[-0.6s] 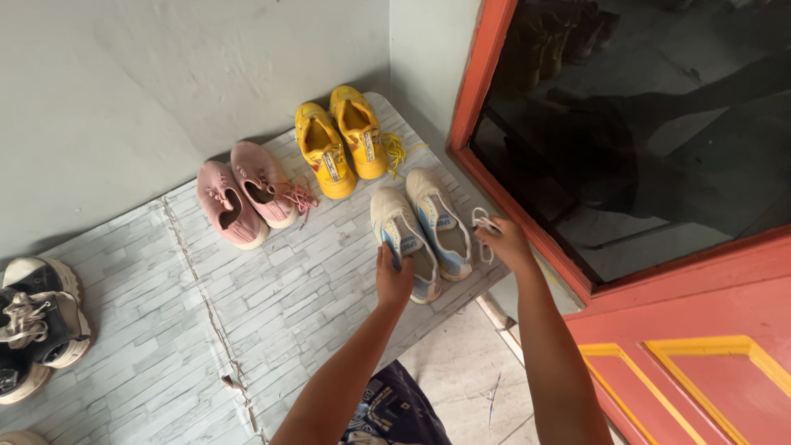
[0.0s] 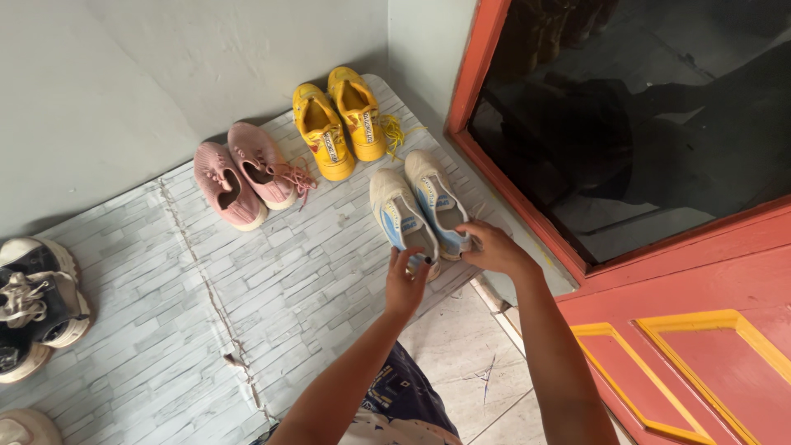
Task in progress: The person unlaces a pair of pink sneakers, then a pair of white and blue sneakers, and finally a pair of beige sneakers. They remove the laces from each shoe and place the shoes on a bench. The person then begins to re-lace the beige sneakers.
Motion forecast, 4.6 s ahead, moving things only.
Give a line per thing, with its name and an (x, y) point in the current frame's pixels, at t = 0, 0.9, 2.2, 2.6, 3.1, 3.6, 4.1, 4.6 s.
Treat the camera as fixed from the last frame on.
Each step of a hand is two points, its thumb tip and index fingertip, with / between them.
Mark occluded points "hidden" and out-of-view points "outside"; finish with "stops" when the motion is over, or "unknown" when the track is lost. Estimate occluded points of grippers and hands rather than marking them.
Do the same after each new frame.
beige sneaker: (22, 430) (22, 430) outside (175, 375) (232, 362) (201, 377) stops
beige sneaker: hidden outside outside (236, 368) (317, 338) (312, 344) stops
pale pinkish-beige shoelace: hidden outside outside (237, 348) (314, 322) (320, 334) (307, 318) (305, 296)
white shoelace: (484, 228) (487, 245) stops
left hand: (426, 265)/(421, 252) (239, 347)/(218, 332) outside (207, 380)/(209, 363) (308, 364)/(296, 357) (320, 361)/(308, 343) (318, 357)/(314, 342) (317, 356)/(315, 342)
right hand: (464, 254)/(457, 229) (305, 326)/(297, 317) (212, 396)/(201, 395) (297, 357)/(284, 336) (358, 339)/(349, 322) (344, 339)/(343, 333) (348, 270)/(340, 263) (336, 261)/(335, 237)

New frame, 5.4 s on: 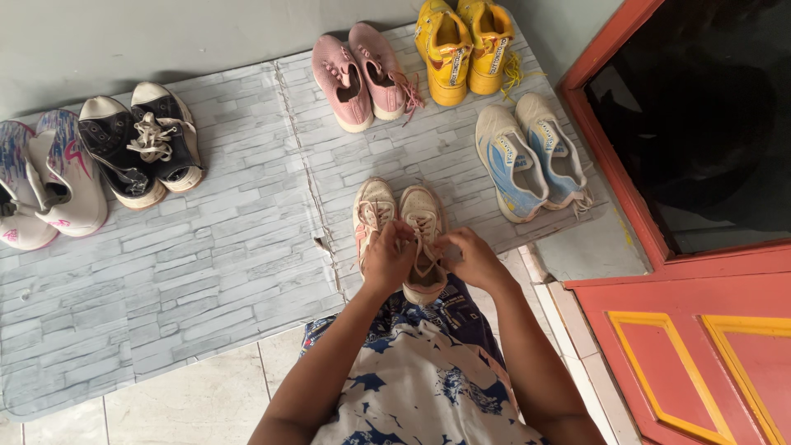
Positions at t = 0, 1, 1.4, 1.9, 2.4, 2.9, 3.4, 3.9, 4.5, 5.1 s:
pale pinkish-beige shoelace: (421, 231) (393, 222) (420, 225) (421, 231) stops
left hand: (411, 243)/(407, 233) (380, 216)/(350, 183) (421, 266)/(420, 217) (400, 260)/(401, 218) (419, 254)/(418, 243) (421, 251)/(418, 243) (426, 253)/(423, 248) (414, 263)/(417, 258) (426, 255)/(422, 241) (417, 256)/(419, 250)
right hand: (443, 262)/(439, 244) (440, 257)/(443, 227) (432, 262)/(441, 236) (445, 254)/(455, 240) (437, 256)/(440, 249) (447, 249)/(450, 247) (441, 253)/(443, 245) stops

